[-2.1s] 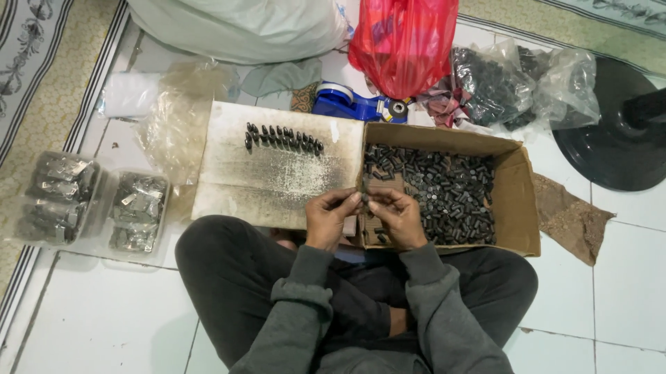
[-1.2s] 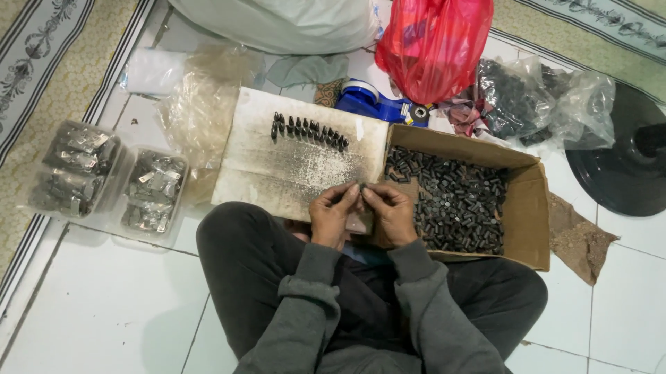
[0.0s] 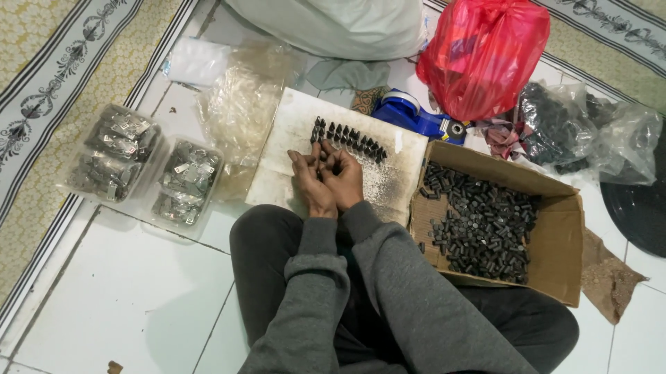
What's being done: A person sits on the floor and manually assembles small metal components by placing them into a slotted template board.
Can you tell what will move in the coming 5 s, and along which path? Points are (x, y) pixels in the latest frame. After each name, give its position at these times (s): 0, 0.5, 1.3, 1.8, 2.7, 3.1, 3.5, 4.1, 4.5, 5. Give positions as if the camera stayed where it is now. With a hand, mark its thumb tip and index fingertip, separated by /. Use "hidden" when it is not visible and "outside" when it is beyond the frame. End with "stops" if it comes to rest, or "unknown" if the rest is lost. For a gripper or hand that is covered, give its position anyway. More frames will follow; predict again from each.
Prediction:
small black metal component: hidden hidden hidden (461, 197) (435, 212) (431, 223) (431, 221) (371, 189) (337, 150) (335, 149)
left hand: (292, 151)/(313, 156) (363, 170)/(363, 177) (426, 211)/(424, 219) (465, 196)/(465, 192) (438, 216)/(429, 211) (439, 224)/(430, 218) (433, 221)/(426, 214) (369, 198)/(359, 180) (342, 172)/(327, 165) (342, 177)/(329, 162)
right hand: (323, 163)/(328, 165) (370, 183)/(373, 177) (443, 219)/(441, 212) (474, 201)/(476, 196) (447, 221)/(453, 215) (440, 233)/(441, 226) (442, 227)/(440, 218) (378, 192)/(381, 188) (342, 172)/(350, 162) (334, 168)/(344, 160)

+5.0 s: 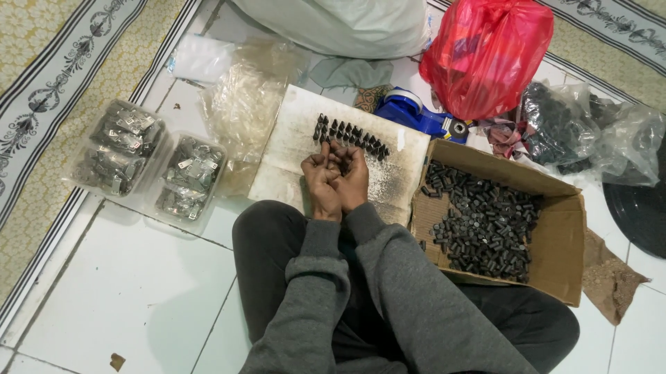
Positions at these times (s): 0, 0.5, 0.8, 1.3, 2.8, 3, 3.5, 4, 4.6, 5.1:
small black metal component: hidden hidden hidden hidden (446, 195) (426, 196) (423, 209) (415, 205) (356, 163) (343, 148)
left hand: (335, 171)/(322, 157) (345, 178)/(330, 165) (418, 210)/(417, 199) (425, 200)/(421, 197) (434, 196)/(429, 191) (424, 202)/(416, 195) (426, 213)/(417, 204) (417, 211)/(408, 201) (359, 182)/(348, 169) (342, 169)/(333, 163)
right hand: (328, 163)/(338, 155) (347, 179)/(355, 168) (446, 197)/(451, 191) (442, 221)/(439, 215) (459, 204)/(464, 198) (447, 201)/(451, 195) (435, 216)/(434, 212) (427, 215)/(425, 204) (363, 178)/(365, 166) (348, 170)/(350, 158)

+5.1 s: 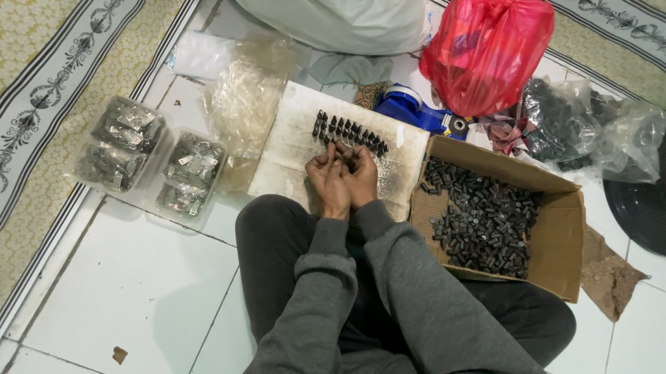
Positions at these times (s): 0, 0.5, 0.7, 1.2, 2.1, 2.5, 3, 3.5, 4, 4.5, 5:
small black metal component: hidden hidden hidden hidden (455, 197) (458, 194) (432, 203) (423, 203) (419, 214) (407, 202) (358, 158)
left hand: (335, 165)/(325, 160) (351, 172)/(340, 165) (401, 199)/(405, 193) (444, 229)/(436, 211) (444, 186)/(439, 182) (456, 201)/(455, 192) (421, 202)/(416, 197) (422, 208)/(414, 201) (427, 217)/(417, 207) (407, 206)/(402, 200) (350, 178)/(341, 168)
right hand: (341, 166)/(343, 154) (370, 173)/(378, 159) (437, 179)/(440, 171) (438, 222)/(437, 215) (462, 202)/(464, 197) (469, 201)/(473, 198) (444, 211)/(450, 205) (439, 211)/(439, 206) (431, 219)/(427, 213) (417, 209)/(416, 202) (365, 171)/(372, 152)

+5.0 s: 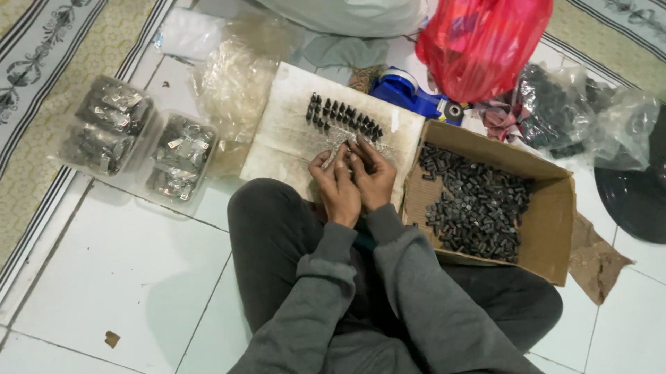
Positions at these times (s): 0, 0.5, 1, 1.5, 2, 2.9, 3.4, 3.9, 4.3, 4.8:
small black metal component: (347, 143) (327, 128) (332, 139) stops
small black metal component: hidden hidden hidden hidden hidden (459, 200) (448, 203) (441, 216) (432, 232) (433, 203)
left hand: (337, 164)/(329, 153) (334, 160)/(324, 154) (344, 161)/(334, 157) (440, 218)/(440, 206) (415, 229)/(413, 231) (443, 204)/(446, 199) (443, 207)/(441, 197) (438, 218)/(443, 211) (427, 234)/(430, 230) (431, 204)/(433, 197)
right hand: (353, 157)/(360, 138) (332, 145)/(335, 131) (352, 165)/(354, 152) (447, 209)/(451, 203) (431, 215)/(431, 206) (460, 207)/(464, 203) (450, 208)/(454, 203) (439, 220)/(441, 215) (430, 236)/(437, 232) (434, 206)/(432, 210)

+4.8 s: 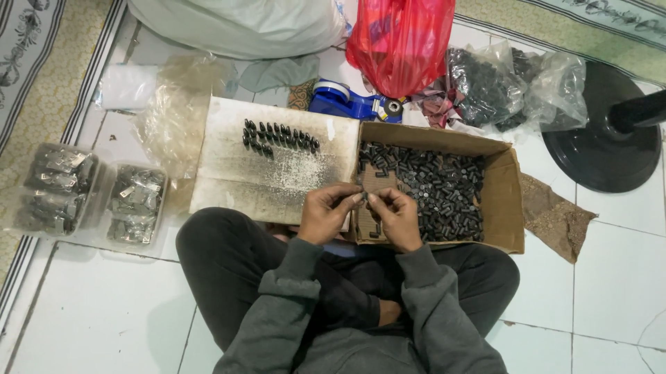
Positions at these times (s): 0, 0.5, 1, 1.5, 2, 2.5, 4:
small black metal component: (365, 195) (363, 197) (345, 189) (298, 168) (280, 159) stops
left hand: (359, 197)/(360, 190) (354, 202)/(357, 196) (334, 192)/(337, 184) (285, 183)/(277, 170) (275, 176)/(266, 180) (276, 177)/(267, 180) (378, 200)/(373, 198)
right hand: (370, 198)/(370, 201) (368, 198)/(365, 203) (349, 193)/(348, 190) (299, 173)/(300, 160) (289, 170)/(294, 166) (288, 175)/(289, 170) (395, 187)/(392, 184)

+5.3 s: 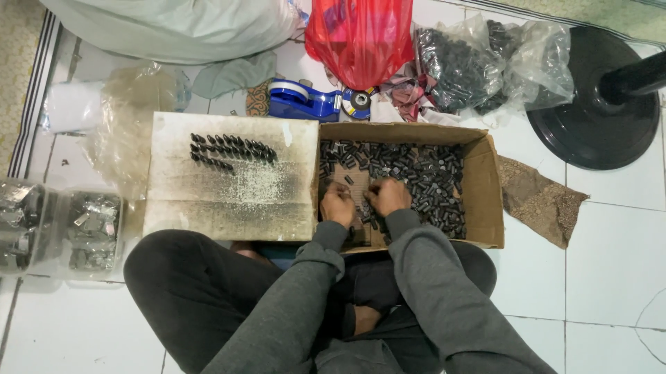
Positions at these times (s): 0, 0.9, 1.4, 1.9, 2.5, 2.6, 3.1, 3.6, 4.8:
small black metal component: hidden (345, 198) (335, 207) (335, 211) (337, 212) (336, 213) (335, 211) (341, 212) (289, 202)
left hand: (344, 191)/(345, 190) (332, 208)/(330, 200) (326, 211)/(326, 205) (327, 214)/(327, 209) (330, 217)/(330, 211) (329, 217)/(330, 211) (327, 215)/(325, 207) (334, 215)/(333, 208) (283, 203)/(274, 204)
right hand: (373, 194)/(373, 190) (349, 200)/(351, 201) (344, 207)/(343, 206) (340, 213)/(342, 212) (341, 215)/(342, 212) (340, 216)/(341, 214) (344, 209)/(341, 211) (350, 210)/(343, 215) (296, 199)/(296, 199)

